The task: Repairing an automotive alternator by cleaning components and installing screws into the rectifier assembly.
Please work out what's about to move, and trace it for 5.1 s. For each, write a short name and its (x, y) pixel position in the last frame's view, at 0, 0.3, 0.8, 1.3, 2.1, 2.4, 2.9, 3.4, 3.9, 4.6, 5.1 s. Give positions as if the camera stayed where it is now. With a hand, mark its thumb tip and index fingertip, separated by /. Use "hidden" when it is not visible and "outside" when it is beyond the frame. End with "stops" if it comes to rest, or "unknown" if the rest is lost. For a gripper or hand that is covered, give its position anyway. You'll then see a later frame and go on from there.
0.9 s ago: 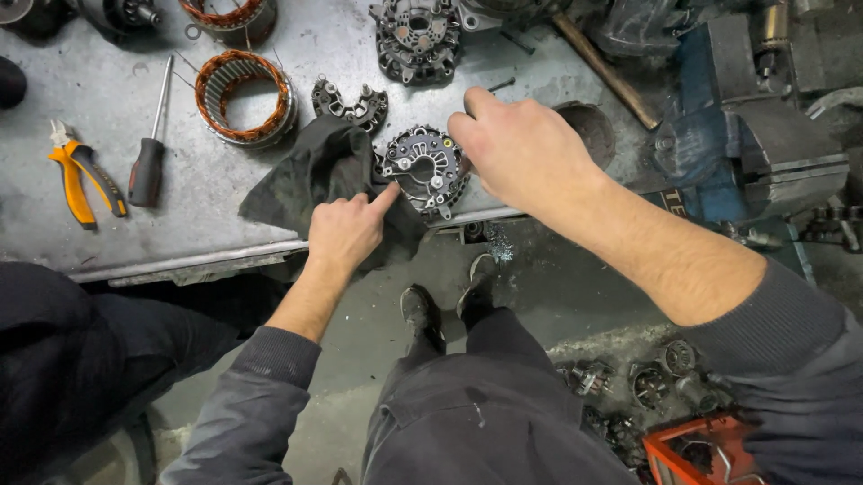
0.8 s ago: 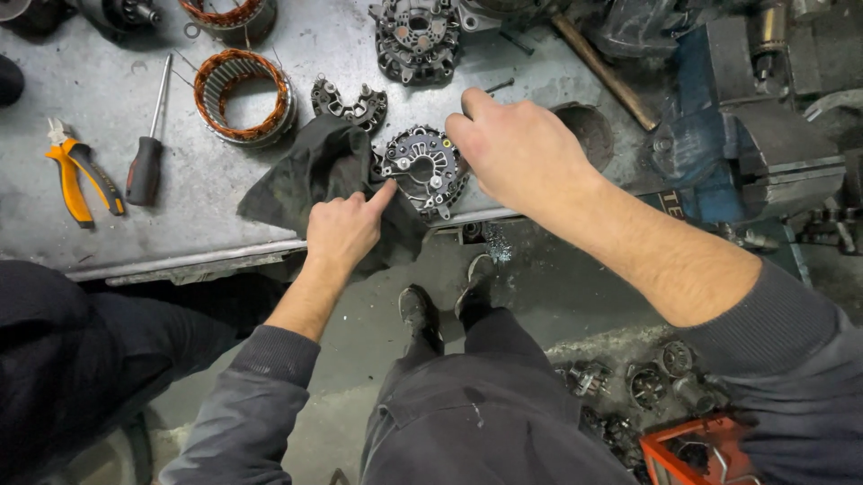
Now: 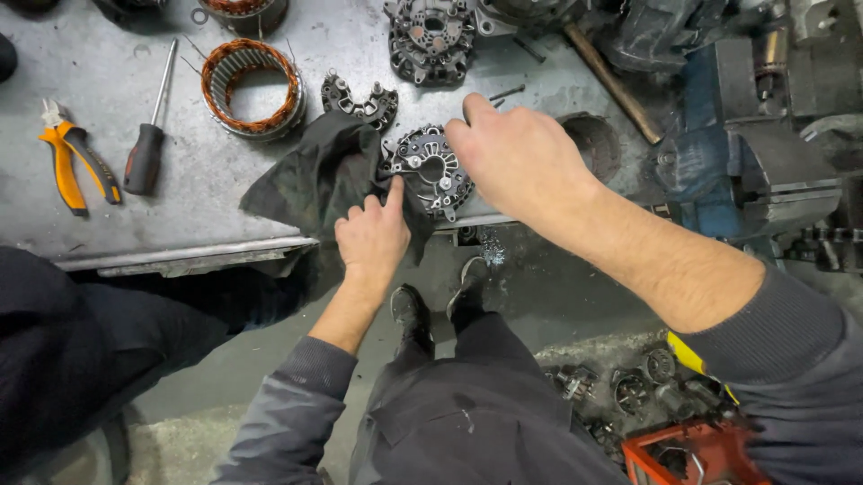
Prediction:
round alternator housing with rectifier: (431, 170) (431, 170) (431, 170) (431, 170) (422, 145) (432, 172) (428, 161) (434, 171) (433, 171) (460, 173) (464, 168)
metal-handled nut driver: hidden hidden hidden hidden (460, 153) (460, 168) (461, 195) (482, 187) (482, 173) (548, 208) (546, 224)
left hand: (389, 217)/(395, 178) (388, 228)/(378, 201) (404, 196)/(403, 174) (394, 175)/(369, 150) (476, 173)/(464, 150) (442, 223)/(420, 123) (431, 225)/(397, 122) (428, 236)/(398, 123) (424, 228)/(397, 117) (423, 213)/(441, 127) (422, 202)/(452, 125)
right hand: (483, 156)/(479, 140) (487, 155)/(480, 139) (486, 156)/(481, 143) (481, 174)/(492, 142) (468, 169)/(492, 136) (480, 169)/(489, 142) (454, 190)/(457, 201) (452, 186)/(460, 199) (483, 172)/(488, 147) (591, 226)/(584, 200) (556, 239)/(584, 237)

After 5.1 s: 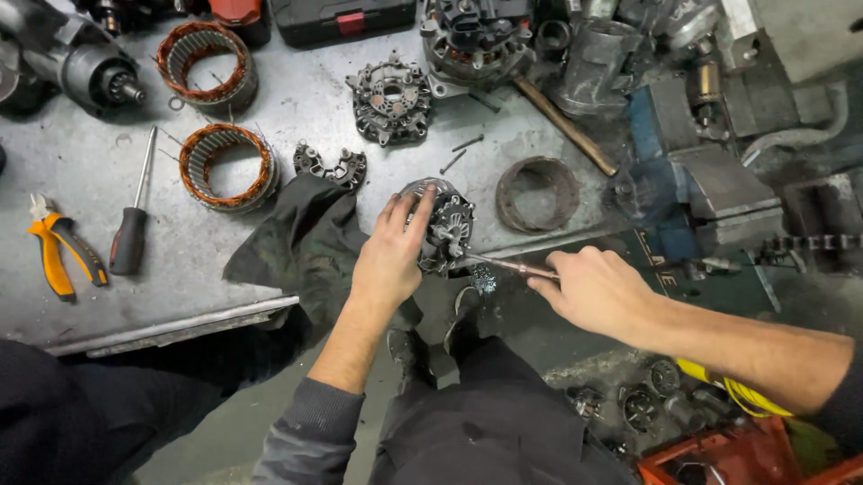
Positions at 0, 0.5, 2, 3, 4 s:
round alternator housing with rectifier: (441, 226) (454, 203) (433, 201) (436, 196) (427, 201)
metal-handled nut driver: (523, 269) (514, 262) (519, 234) (514, 214) (528, 243)
left hand: (405, 254)/(429, 184) (440, 241)/(432, 178) (394, 153)/(395, 187) (420, 157)/(397, 177) (394, 166)/(379, 183)
right hand: (533, 284)/(560, 279) (517, 277)/(529, 273) (538, 256)/(540, 238) (545, 235)/(537, 207) (547, 253)/(548, 241)

